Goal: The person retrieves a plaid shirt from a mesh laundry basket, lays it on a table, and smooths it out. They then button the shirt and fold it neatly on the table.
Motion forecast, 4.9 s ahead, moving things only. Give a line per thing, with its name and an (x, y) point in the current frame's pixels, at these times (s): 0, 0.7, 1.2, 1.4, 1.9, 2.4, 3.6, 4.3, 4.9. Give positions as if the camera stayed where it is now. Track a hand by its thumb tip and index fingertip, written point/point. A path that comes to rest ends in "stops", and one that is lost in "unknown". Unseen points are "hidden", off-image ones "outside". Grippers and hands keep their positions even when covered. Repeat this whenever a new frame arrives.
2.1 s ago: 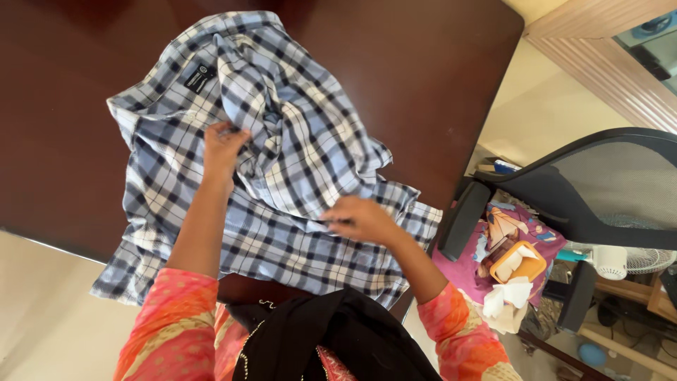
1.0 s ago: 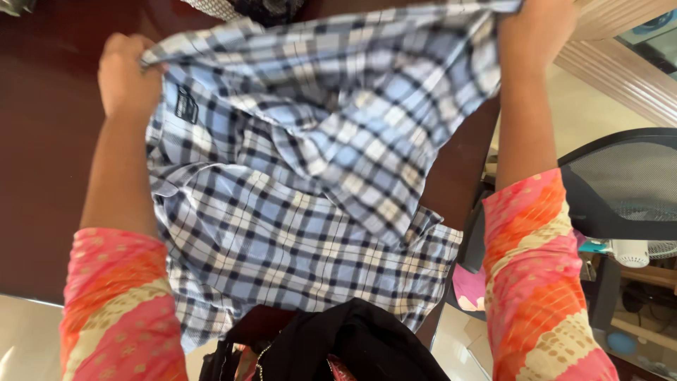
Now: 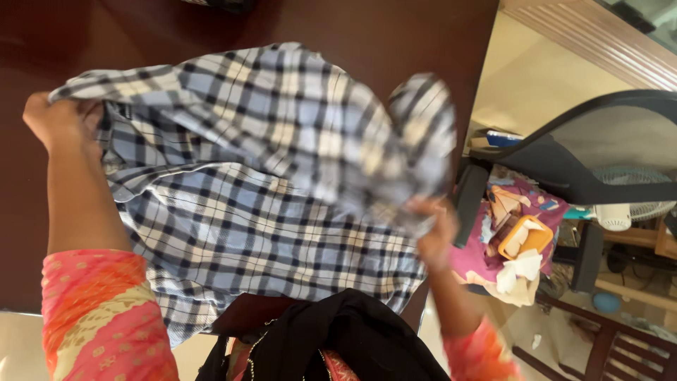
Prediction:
blue plaid shirt: (264, 178) (256, 186) (261, 199) (263, 211) (251, 194) (253, 177) (264, 186) (248, 189) (258, 186)
left hand: (71, 99)/(68, 91) (71, 85)/(80, 101) (45, 112)/(60, 102) (43, 131)/(57, 113) (64, 140)/(40, 124) (256, 248)/(228, 214) (235, 180)/(204, 166) (114, 116)/(103, 127) (90, 120)/(90, 115)
right hand: (420, 215)/(417, 204) (391, 169)/(388, 145) (503, 125)/(516, 125) (494, 145)/(500, 149) (423, 189)/(421, 182) (341, 209)/(342, 186) (407, 188)/(422, 183) (410, 190)/(423, 174) (405, 196)/(409, 184)

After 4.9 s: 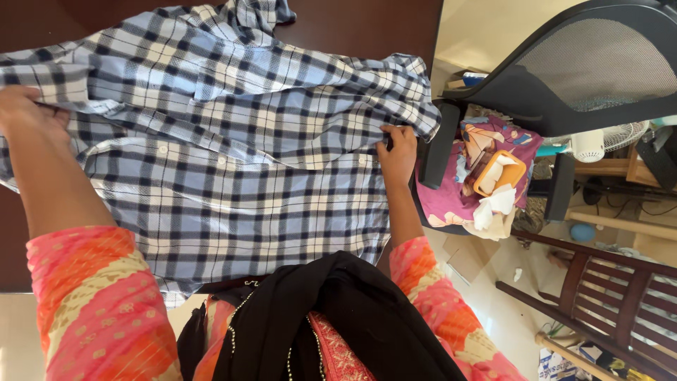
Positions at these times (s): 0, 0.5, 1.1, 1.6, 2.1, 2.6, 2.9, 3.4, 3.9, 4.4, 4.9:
blue plaid shirt: (227, 143) (226, 148) (218, 158) (222, 167) (228, 169) (231, 154) (233, 152) (225, 155) (219, 142) (218, 130) (215, 129)
left hand: (31, 83)/(31, 79) (34, 84)/(41, 89) (22, 132)/(19, 132) (10, 146)/outside (59, 177)/(0, 152) outside (1, 106)/outside (10, 137)/(4, 123) (165, 202)/(147, 188) (237, 216)/(172, 196) (188, 200)/(165, 187)
right hand: (381, 141)/(384, 128) (400, 138)/(412, 119) (413, 130)/(430, 122) (420, 182)/(414, 166) (429, 179)/(430, 168) (519, 49)/(525, 34) (474, 124)/(475, 109) (425, 158)/(415, 142) (385, 154)/(381, 145) (316, 185)/(325, 148) (319, 164)/(324, 150)

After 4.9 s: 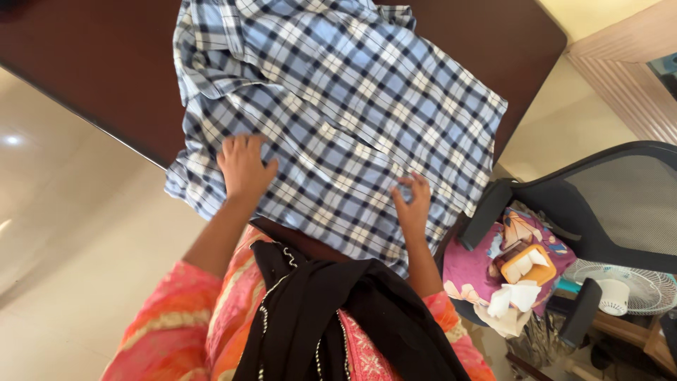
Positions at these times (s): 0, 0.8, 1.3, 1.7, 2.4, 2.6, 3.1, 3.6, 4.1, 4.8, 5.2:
blue plaid shirt: (328, 122) (363, 140) (365, 144) (344, 146) (334, 151) (333, 153) (334, 149) (332, 146) (326, 145) (326, 140) (326, 147)
left hand: (275, 163)/(263, 144) (266, 109)/(271, 98) (288, 130)/(280, 114) (284, 121)/(277, 120) (293, 126)/(288, 120) (293, 121)/(289, 117) (290, 116)/(288, 113) (292, 111)/(287, 108) (282, 94)/(278, 96) (285, 95)/(259, 83) (307, 150)/(302, 140)
right hand: (389, 190)/(398, 181) (315, 102)/(304, 101) (301, 117)/(296, 103) (309, 107)/(304, 91) (295, 106)/(306, 90) (292, 111)/(303, 97) (303, 103)/(309, 92) (296, 107)/(306, 91) (289, 93)/(302, 83) (303, 95)/(300, 71) (317, 134)/(313, 120)

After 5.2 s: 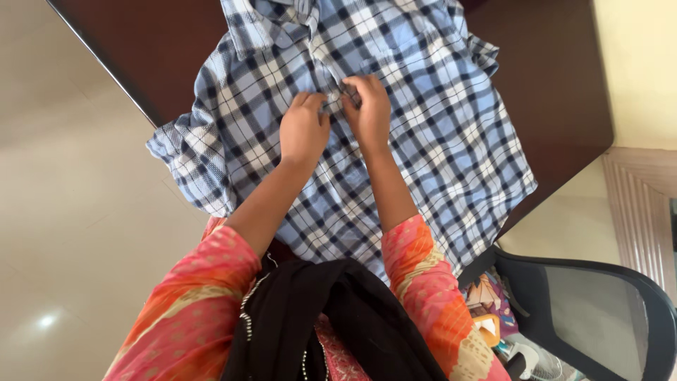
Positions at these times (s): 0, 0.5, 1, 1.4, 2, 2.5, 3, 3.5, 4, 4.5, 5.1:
blue plaid shirt: (347, 119) (345, 122) (349, 122) (344, 123) (345, 122) (343, 118) (341, 117) (338, 118) (337, 115) (332, 124) (332, 129)
left hand: (327, 113)/(326, 99) (335, 104)/(326, 100) (339, 101)/(334, 104) (335, 101)/(332, 104) (329, 101)/(332, 101) (331, 93)/(328, 96) (332, 94)/(325, 93) (326, 97)/(320, 94) (319, 91)/(307, 84) (335, 150)/(332, 139) (340, 144)/(337, 144)
right hand: (343, 100)/(345, 83) (351, 94)/(350, 88) (353, 98)/(367, 65) (341, 99)/(359, 80) (345, 97)/(361, 77) (338, 95)/(355, 80) (340, 91)/(353, 80) (336, 91)/(349, 80) (366, 121)/(368, 102) (344, 148)/(352, 136) (350, 143)/(353, 139)

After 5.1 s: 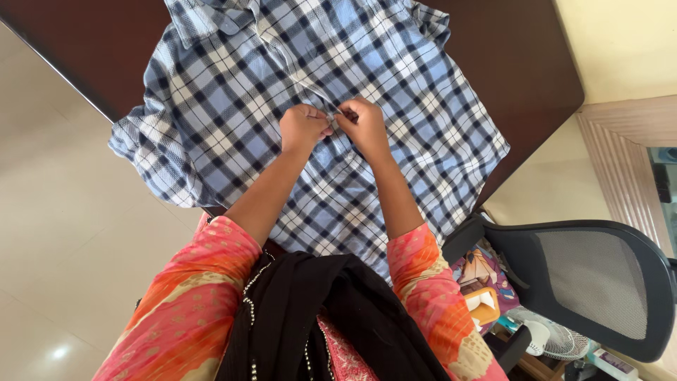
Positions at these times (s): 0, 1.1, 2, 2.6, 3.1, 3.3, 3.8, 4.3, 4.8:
left hand: (327, 120)/(324, 121) (321, 115)/(314, 119) (319, 122)/(301, 96) (308, 114)/(290, 87) (336, 149)/(332, 137) (338, 140)/(331, 132) (336, 139)/(335, 142) stops
right hand: (335, 117)/(338, 113) (327, 119)/(329, 118) (327, 118)/(327, 111) (334, 119)/(324, 108) (344, 144)/(352, 133) (341, 140)/(347, 127) (350, 136)/(351, 119) (351, 129)/(365, 106) (347, 134)/(360, 112)

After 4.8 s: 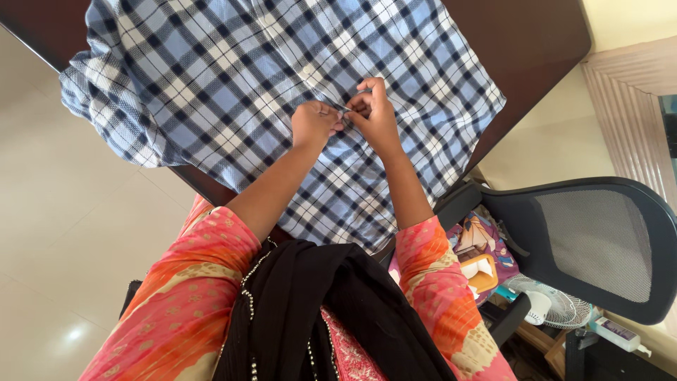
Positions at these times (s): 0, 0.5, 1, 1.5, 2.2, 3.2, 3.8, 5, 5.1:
blue plaid shirt: (303, 74) (303, 75) (304, 75) (301, 74) (304, 74) (303, 65) (308, 90) (308, 140) (306, 141)
left hand: (339, 113)/(337, 116) (336, 113)/(336, 115) (331, 111)/(323, 105) (330, 114)/(312, 97) (334, 113)/(312, 93) (327, 133)/(341, 101) (363, 191)/(364, 188) (399, 185)/(396, 182) (399, 187)/(396, 183)
right hand: (346, 112)/(360, 88) (349, 110)/(360, 87) (339, 111)/(353, 92) (341, 107)/(356, 93) (337, 111)/(357, 97) (339, 182)/(368, 167) (393, 187)/(399, 179) (411, 174)/(414, 170) (412, 173)/(416, 167)

